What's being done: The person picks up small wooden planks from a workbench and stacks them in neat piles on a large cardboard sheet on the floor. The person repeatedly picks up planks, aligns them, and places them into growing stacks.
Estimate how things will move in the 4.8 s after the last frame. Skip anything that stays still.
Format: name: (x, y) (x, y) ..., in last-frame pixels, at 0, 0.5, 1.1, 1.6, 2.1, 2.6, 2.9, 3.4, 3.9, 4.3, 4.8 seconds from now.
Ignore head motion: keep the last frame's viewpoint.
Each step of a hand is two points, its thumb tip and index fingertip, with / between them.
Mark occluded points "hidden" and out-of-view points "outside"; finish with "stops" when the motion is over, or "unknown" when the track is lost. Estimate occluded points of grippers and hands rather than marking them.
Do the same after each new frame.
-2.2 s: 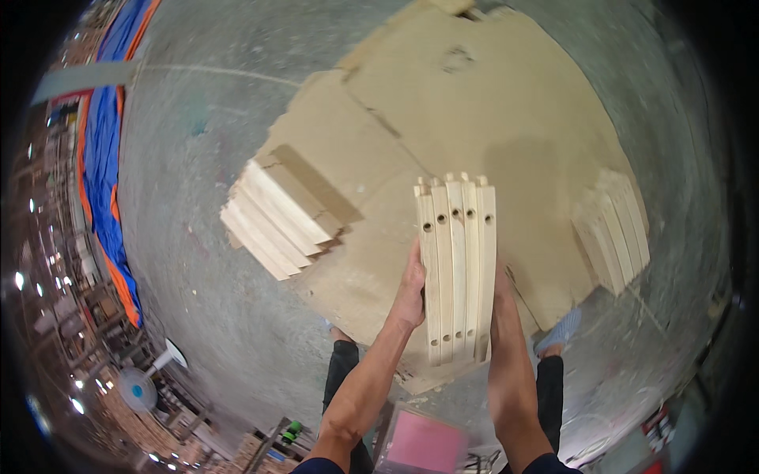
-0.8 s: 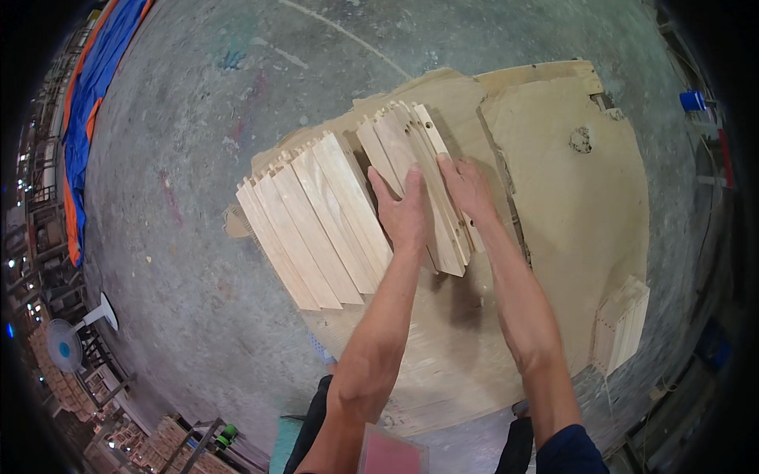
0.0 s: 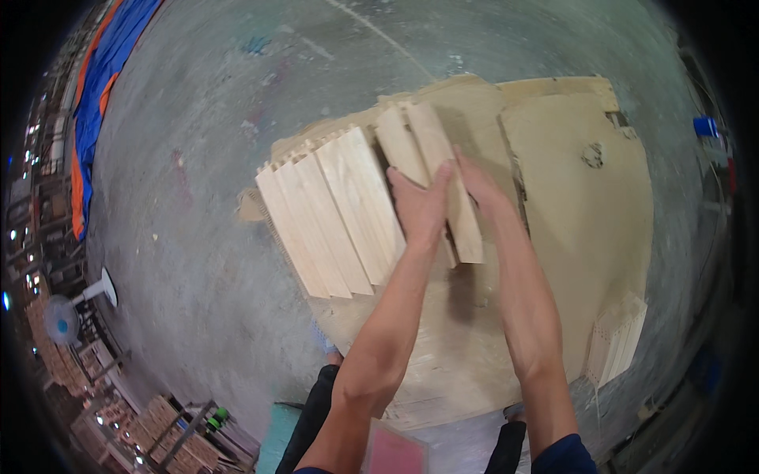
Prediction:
bundle of pale wooden planks: (433, 180) (448, 177) (471, 179) (483, 177) (501, 178) (491, 184) (481, 180) (481, 179) (459, 183) (436, 172) (432, 185)
left hand: (448, 161)/(393, 164) (434, 163)/(413, 170) (477, 165)/(430, 160) (508, 180)/(454, 157) (527, 179)/(478, 156) (506, 185)/(480, 192) (458, 189)/(421, 179) (453, 186)/(410, 158) (444, 187)/(412, 181) (465, 206)/(427, 175) (446, 193)/(407, 159)
right hand: (451, 146)/(447, 152) (456, 152)/(459, 154) (486, 163)/(478, 164) (508, 163)/(493, 164) (522, 156)/(513, 159) (494, 160)/(490, 162) (490, 159)/(489, 157) (488, 161)/(487, 160) (465, 168)/(474, 165) (432, 175)/(436, 168) (452, 151)/(452, 154)

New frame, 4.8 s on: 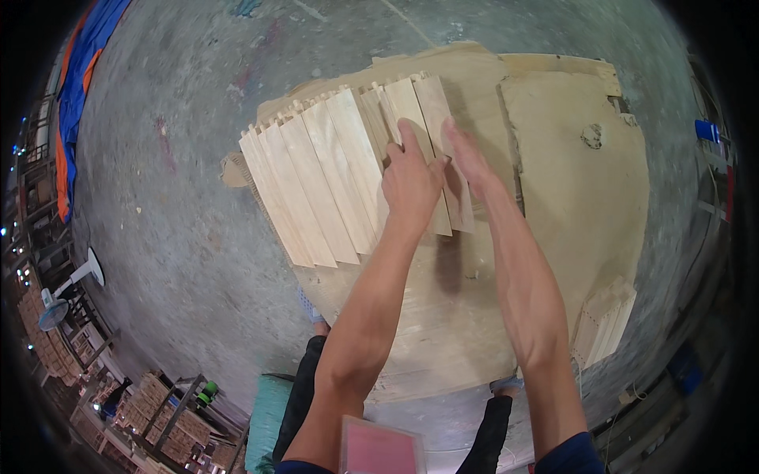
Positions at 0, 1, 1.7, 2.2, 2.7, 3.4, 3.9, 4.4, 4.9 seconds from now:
bundle of pale wooden planks: (425, 152) (439, 159) (423, 158) (438, 153) (436, 154) (441, 154) (437, 155) (413, 163) (434, 184)
left hand: (439, 161)/(400, 123) (436, 136)/(401, 103) (409, 113)/(379, 89) (385, 112)/(381, 97) (396, 107)/(397, 84) (374, 122)/(378, 96) (405, 332)/(367, 228) (388, 346)/(387, 315) (444, 131)/(391, 108)
right hand: (448, 118)/(447, 121) (456, 120)/(452, 121) (432, 127)/(434, 125) (444, 144)/(451, 125) (445, 148)/(446, 133) (443, 144)/(447, 134) (440, 150)/(443, 134) (429, 124)/(464, 120) (435, 193)/(443, 175)

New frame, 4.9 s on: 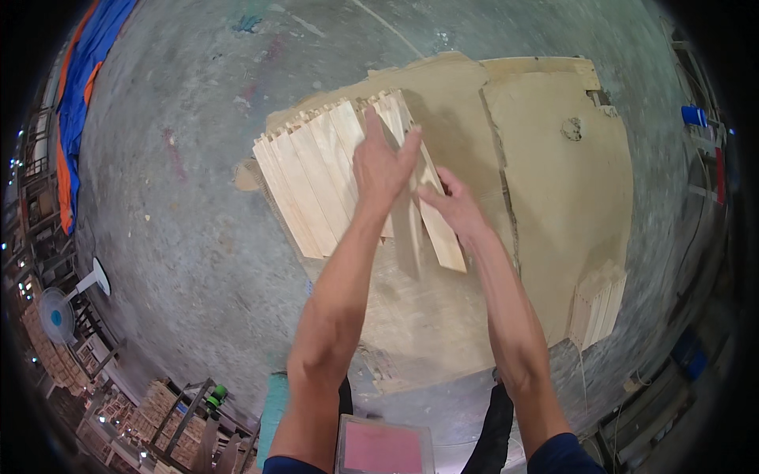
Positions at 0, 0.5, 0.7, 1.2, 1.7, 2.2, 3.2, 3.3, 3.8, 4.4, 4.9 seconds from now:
bundle of pale wooden planks: (415, 178) (383, 167) (417, 161) (396, 161) (368, 159) (400, 174) stops
bundle of pale wooden planks: hidden hidden hidden hidden hidden (605, 313) (593, 321) (588, 319) (584, 320) (576, 284) (459, 154)
left hand: (420, 131)/(373, 115) (361, 109)/(326, 90) (352, 213)/(326, 204) (369, 233)/(394, 205) (312, 250)/(335, 218) (443, 346)/(434, 339) (577, 316)/(563, 302) (574, 314)/(559, 299) (577, 317)/(560, 304) (541, 274)/(572, 256) (434, 151)/(472, 143)
right hand: (417, 186)/(424, 170) (386, 156)/(399, 144) (421, 150)/(445, 135) (377, 148)/(405, 119) (349, 148)/(381, 114) (543, 249)/(575, 243) (595, 314)/(591, 293) (592, 314)/(587, 294) (589, 311)/(596, 295) (612, 274)/(584, 265) (482, 186)/(464, 170)

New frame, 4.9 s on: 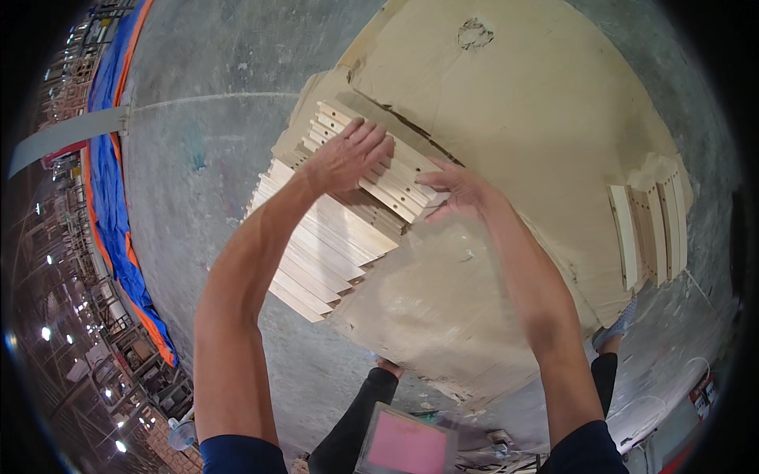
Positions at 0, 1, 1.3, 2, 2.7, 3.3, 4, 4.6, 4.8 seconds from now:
bundle of pale wooden planks: (374, 162) (348, 191) (357, 189) (353, 185) stops
bundle of pale wooden planks: (645, 235) (645, 235) (645, 235) (645, 235) (633, 239) (641, 270) (495, 297) (429, 157) (370, 142)
left hand: (367, 171)/(389, 139) (334, 121)/(318, 99) (331, 110)/(317, 109) (562, 244)/(551, 231) (636, 196)/(628, 186) (649, 291)/(664, 274) (450, 281)/(502, 257) (354, 138)/(380, 149) (330, 133)/(343, 135)
right hand: (417, 176)/(416, 165) (376, 219)/(377, 186) (387, 223)/(399, 186) (608, 265)/(637, 250) (647, 282)/(642, 277) (669, 317)/(674, 295) (486, 338)/(510, 267) (409, 173)/(413, 131) (355, 154)/(355, 118)

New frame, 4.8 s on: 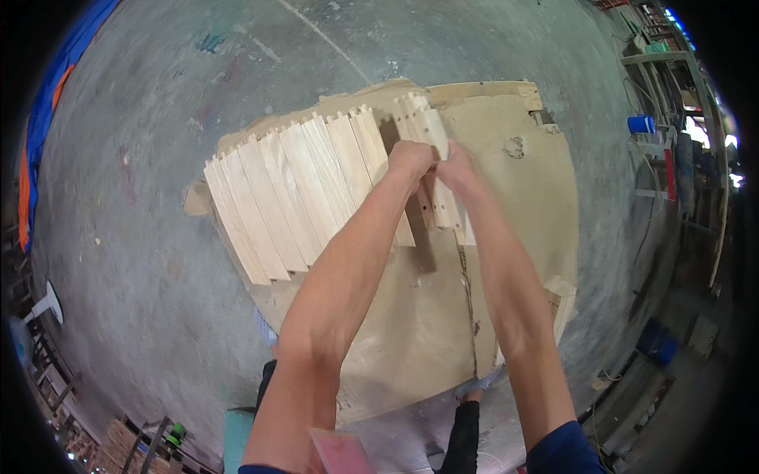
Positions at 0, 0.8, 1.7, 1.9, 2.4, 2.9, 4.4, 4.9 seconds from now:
bundle of pale wooden planks: (433, 166) (425, 187) (416, 176) (413, 174) (408, 171) (413, 177) stops
single pale wooden plank: (521, 337) (521, 337) (521, 337) (521, 337) (521, 337) (521, 337) (444, 193) (408, 178)
left hand: (428, 141)/(426, 147) (409, 133)/(404, 105) (423, 92)/(400, 97) (413, 101)/(391, 109) (403, 96)/(387, 111) (373, 96)/(361, 111) (455, 203)/(474, 201) (421, 174)/(435, 173)
right hand: (424, 167)/(437, 142) (420, 148)/(442, 146) (446, 230)/(444, 224) (446, 235)/(445, 229) (445, 229)/(443, 220) (400, 254)/(390, 244) (458, 358)/(460, 338) (443, 381)/(447, 370)

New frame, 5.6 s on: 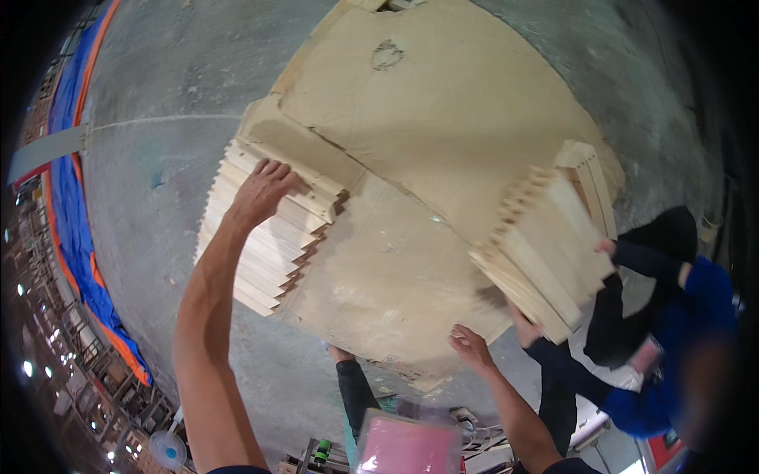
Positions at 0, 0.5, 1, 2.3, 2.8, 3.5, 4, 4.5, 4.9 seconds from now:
wide bundle of pale wooden planks: (546, 252) (546, 252) (546, 252) (598, 246) (545, 246) (466, 285) (276, 419) (118, 375) (179, 135)
left hand: (280, 189)/(297, 180) (278, 192)/(295, 176) (282, 190)/(296, 167) (479, 271)/(484, 258) (503, 267)/(483, 257) (474, 287)/(465, 272) (409, 356)/(412, 333) (282, 303)/(304, 261) (296, 138)/(310, 142)
right hand: (448, 338)/(455, 324) (437, 352)/(444, 340) (437, 351)/(443, 339) (543, 233)/(556, 198) (540, 233)/(535, 210) (521, 257)/(517, 230) (444, 332)/(457, 285) (337, 234)/(381, 169) (343, 70)/(365, 71)

